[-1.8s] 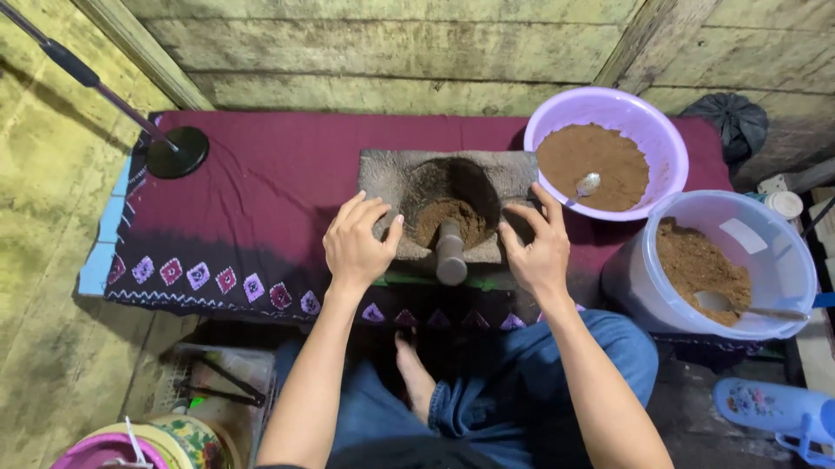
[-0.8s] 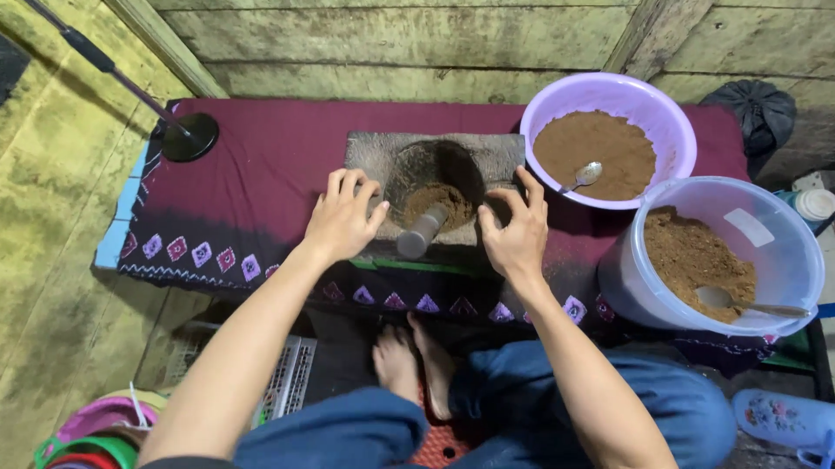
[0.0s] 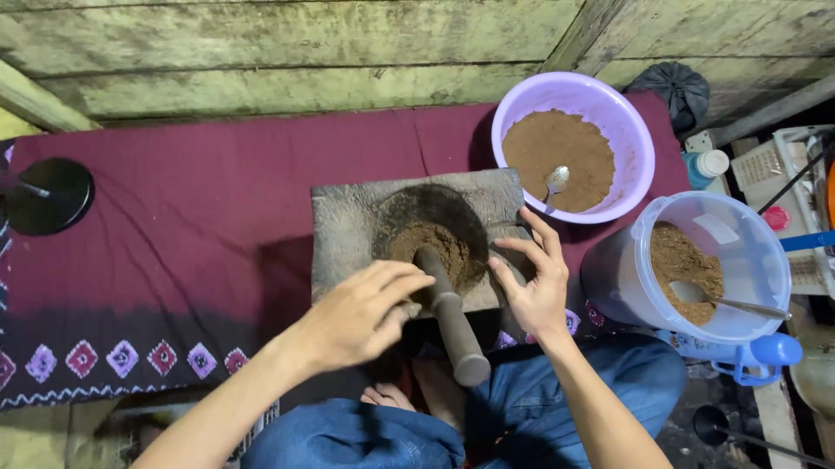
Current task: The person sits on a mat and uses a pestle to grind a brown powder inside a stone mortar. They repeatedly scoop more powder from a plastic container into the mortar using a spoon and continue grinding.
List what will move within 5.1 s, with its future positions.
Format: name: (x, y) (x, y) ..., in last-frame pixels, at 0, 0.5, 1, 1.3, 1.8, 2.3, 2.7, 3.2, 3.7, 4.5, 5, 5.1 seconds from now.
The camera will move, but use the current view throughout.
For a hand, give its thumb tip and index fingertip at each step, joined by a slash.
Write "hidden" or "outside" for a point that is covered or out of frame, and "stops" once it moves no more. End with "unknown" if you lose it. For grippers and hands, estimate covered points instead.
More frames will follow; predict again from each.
translucent plastic bucket of brown powder: (698, 267) (698, 267) (700, 267) (700, 278) (632, 285) (627, 259) (620, 255) (594, 255) (582, 251) (586, 250) (591, 254) (577, 251)
left hand: (401, 308)/(428, 280) (477, 343)/(469, 326) (492, 330)/(480, 333) (495, 322)/(480, 337) (502, 322)/(486, 333) (497, 311)/(480, 328) (496, 309)/(481, 327) (513, 401)/(507, 394) (560, 337)/(565, 334) (552, 351)/(550, 354) (562, 356)/(561, 352) (566, 355)/(568, 351)
right hand: (492, 260)/(497, 241) (561, 279)/(559, 277) (702, 319)/(697, 340) (683, 333)/(695, 339) (632, 355)/(640, 343) (625, 325)/(637, 317) (618, 320)/(632, 317) (610, 341)/(616, 338) (576, 323)/(616, 297) (569, 318)/(618, 291) (567, 321)/(627, 287) (587, 330)/(618, 293)

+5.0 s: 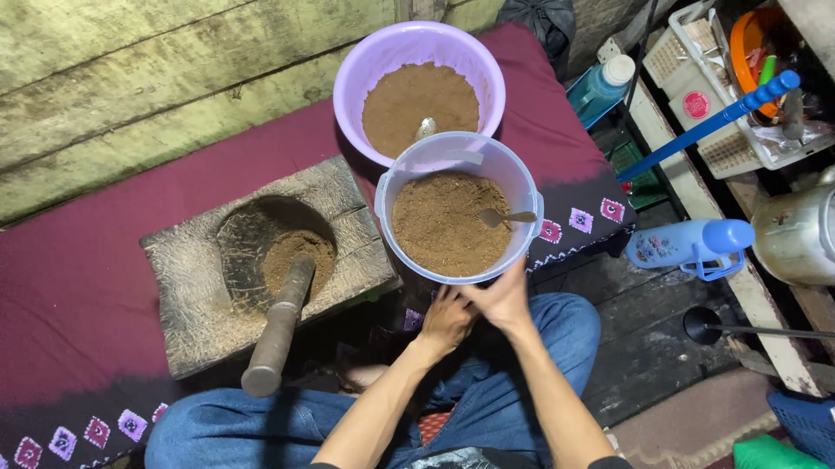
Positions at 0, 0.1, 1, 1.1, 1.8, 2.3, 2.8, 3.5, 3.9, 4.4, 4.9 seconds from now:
dark cylindrical pestle: (282, 322) (282, 322) (282, 322) (282, 322) (282, 322) (282, 322) (282, 322) (282, 322) (282, 322) (263, 320) (205, 311)
translucent plastic bucket of brown powder: (459, 208) (460, 207) (459, 214) (456, 213) (450, 214) (454, 212) (445, 182) (453, 193) stops
metal spoon: (506, 218) (506, 218) (506, 218) (506, 218) (506, 218) (506, 218) (506, 218) (506, 218) (488, 175) (474, 180) (450, 186)
left hand: (482, 311)/(482, 307) (485, 309)/(487, 304) (432, 296)/(416, 276) (433, 295)/(417, 274) (433, 297)/(417, 276) (449, 306)/(444, 298) (461, 305)/(458, 295) (412, 348)/(400, 370) (319, 347)/(242, 340) (292, 317)/(289, 328) (209, 296)/(215, 330)
right hand: (455, 280)/(504, 229) (492, 280)/(512, 235) (480, 153)/(481, 146) (493, 141)/(493, 144) (511, 162)/(511, 155) (447, 295)/(503, 242) (443, 260)/(508, 218) (541, 230)/(538, 229) (511, 162)/(520, 154) (500, 177)/(506, 174) (470, 190)/(463, 182)

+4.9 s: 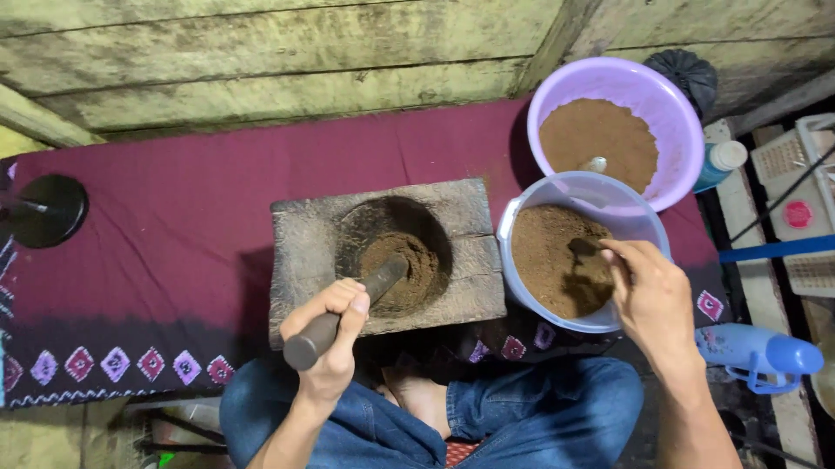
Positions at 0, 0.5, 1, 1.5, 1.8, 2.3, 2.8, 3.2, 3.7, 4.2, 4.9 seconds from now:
dark cylindrical pestle: (350, 307) (341, 264) (353, 276) (350, 269) (347, 273) (344, 276) (331, 277) (330, 277) (340, 273) (365, 289) (382, 266)
metal spoon: (603, 250) (578, 222) (584, 235) (593, 243) (618, 245) (516, 243) (422, 255) (428, 266) (429, 262) (410, 283) (549, 268)
left hand: (361, 295)/(356, 330) (353, 233)/(350, 276) (364, 241)/(359, 288) (358, 242)/(362, 256) (353, 237)/(353, 270) (351, 242)/(344, 276) (331, 239)/(329, 283) (327, 238)/(327, 283) (340, 234)/(343, 275) (387, 256)/(388, 290) (398, 226)/(389, 270)
right hand: (608, 255)/(601, 244) (587, 233)/(581, 232) (600, 237)/(584, 239) (633, 227)/(615, 232) (673, 219)/(654, 228) (572, 198)/(557, 205) (482, 233)/(471, 234) (483, 237)/(472, 237) (467, 252)/(457, 245) (445, 285)/(438, 280) (570, 258)/(561, 252)

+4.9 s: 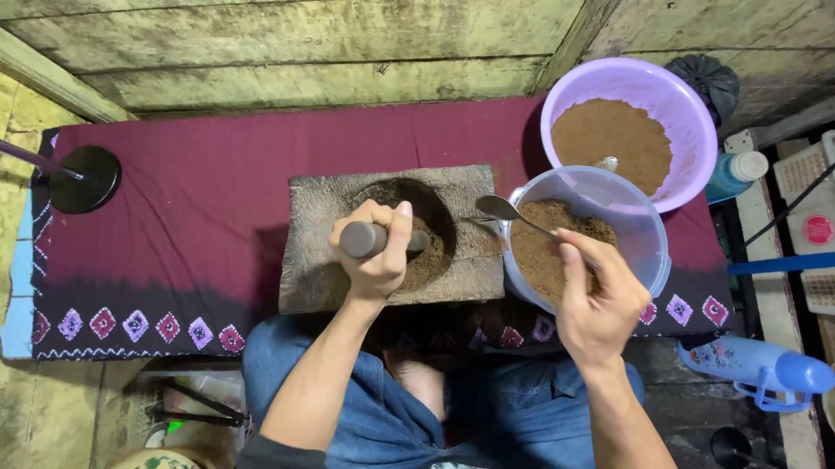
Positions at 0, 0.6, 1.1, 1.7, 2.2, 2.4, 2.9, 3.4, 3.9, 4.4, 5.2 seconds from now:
dark cylindrical pestle: (388, 240) (386, 253) (409, 266) (397, 243) (411, 261) (394, 254) (388, 253) (376, 262) (288, 305) (347, 251) (349, 260)
metal spoon: (528, 223) (603, 244) (578, 250) (580, 251) (584, 252) (586, 251) (598, 243) (576, 226) (472, 227) (472, 229) (467, 233)
left hand: (405, 202)/(394, 243) (398, 220)/(391, 264) (440, 241)/(415, 285) (413, 217)/(414, 239) (447, 240)/(430, 276) (420, 223)/(403, 264) (411, 224)/(397, 256) (404, 239)/(385, 274) (311, 289)/(291, 347) (362, 217)/(354, 258) (361, 223)/(358, 257)
right hand: (569, 242)/(559, 235) (630, 246)/(623, 243) (588, 239)/(579, 238) (602, 238)/(589, 236) (620, 240)/(604, 239) (628, 238)/(612, 236) (645, 229)/(633, 231) (625, 205)/(615, 210) (506, 206)/(496, 209) (502, 209)/(493, 211) (495, 218)/(485, 216)

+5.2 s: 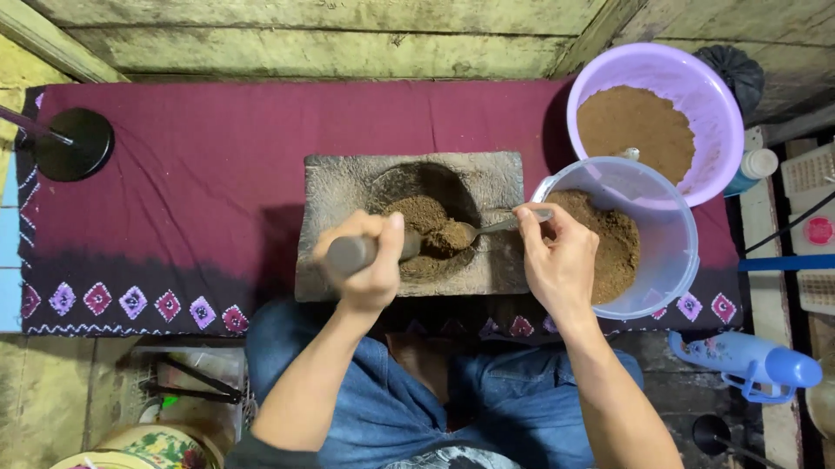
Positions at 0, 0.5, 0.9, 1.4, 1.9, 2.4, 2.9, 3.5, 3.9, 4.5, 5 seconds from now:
dark cylindrical pestle: (378, 250) (374, 248) (348, 284) (376, 248) (382, 268) (392, 257) (392, 265) (393, 262) (387, 275) (407, 263) (397, 274)
metal spoon: (496, 227) (493, 229) (496, 227) (470, 236) (559, 253) (540, 283) (546, 274) (533, 265) (519, 264) (539, 277) (553, 274)
left hand: (393, 212)/(388, 248) (383, 210)/(378, 255) (343, 258)/(337, 315) (387, 211)/(381, 254) (373, 254)/(367, 287) (397, 229)/(390, 265) (398, 236)/(393, 273) (399, 235)/(390, 271) (385, 253)/(383, 288) (421, 239)/(407, 274) (402, 246)/(400, 282)
right hand: (526, 213)/(516, 210) (521, 215)/(511, 213) (526, 217)/(514, 214) (487, 258)/(478, 250) (582, 301)/(582, 287) (553, 331)/(550, 322) (557, 335)/(563, 324) (537, 325)/(535, 313) (534, 315)/(525, 301) (550, 341)/(551, 329) (572, 341)/(573, 330)

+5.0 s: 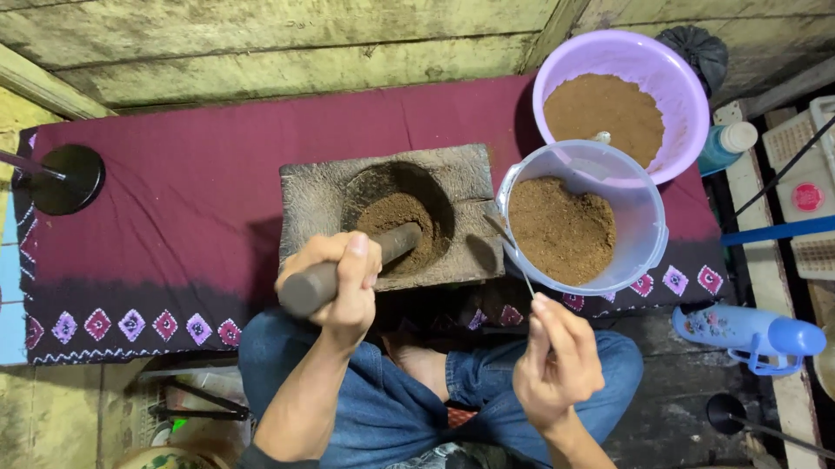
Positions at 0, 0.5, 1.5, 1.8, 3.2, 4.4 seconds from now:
dark cylindrical pestle: (357, 264) (381, 249) (359, 269) (389, 248) (387, 268) (386, 253)
metal spoon: (517, 254) (507, 255) (580, 245) (539, 254) (493, 269) (569, 218)
left hand: (359, 237)/(362, 272) (388, 221)/(383, 256) (353, 256)/(354, 287) (398, 222)/(390, 257) (415, 250)/(403, 282) (385, 220)/(381, 268)
right hand: (540, 317)/(540, 305) (521, 309)/(521, 296) (621, 292)/(619, 280) (572, 312)/(568, 301) (473, 303)/(466, 295) (579, 194)/(572, 197)

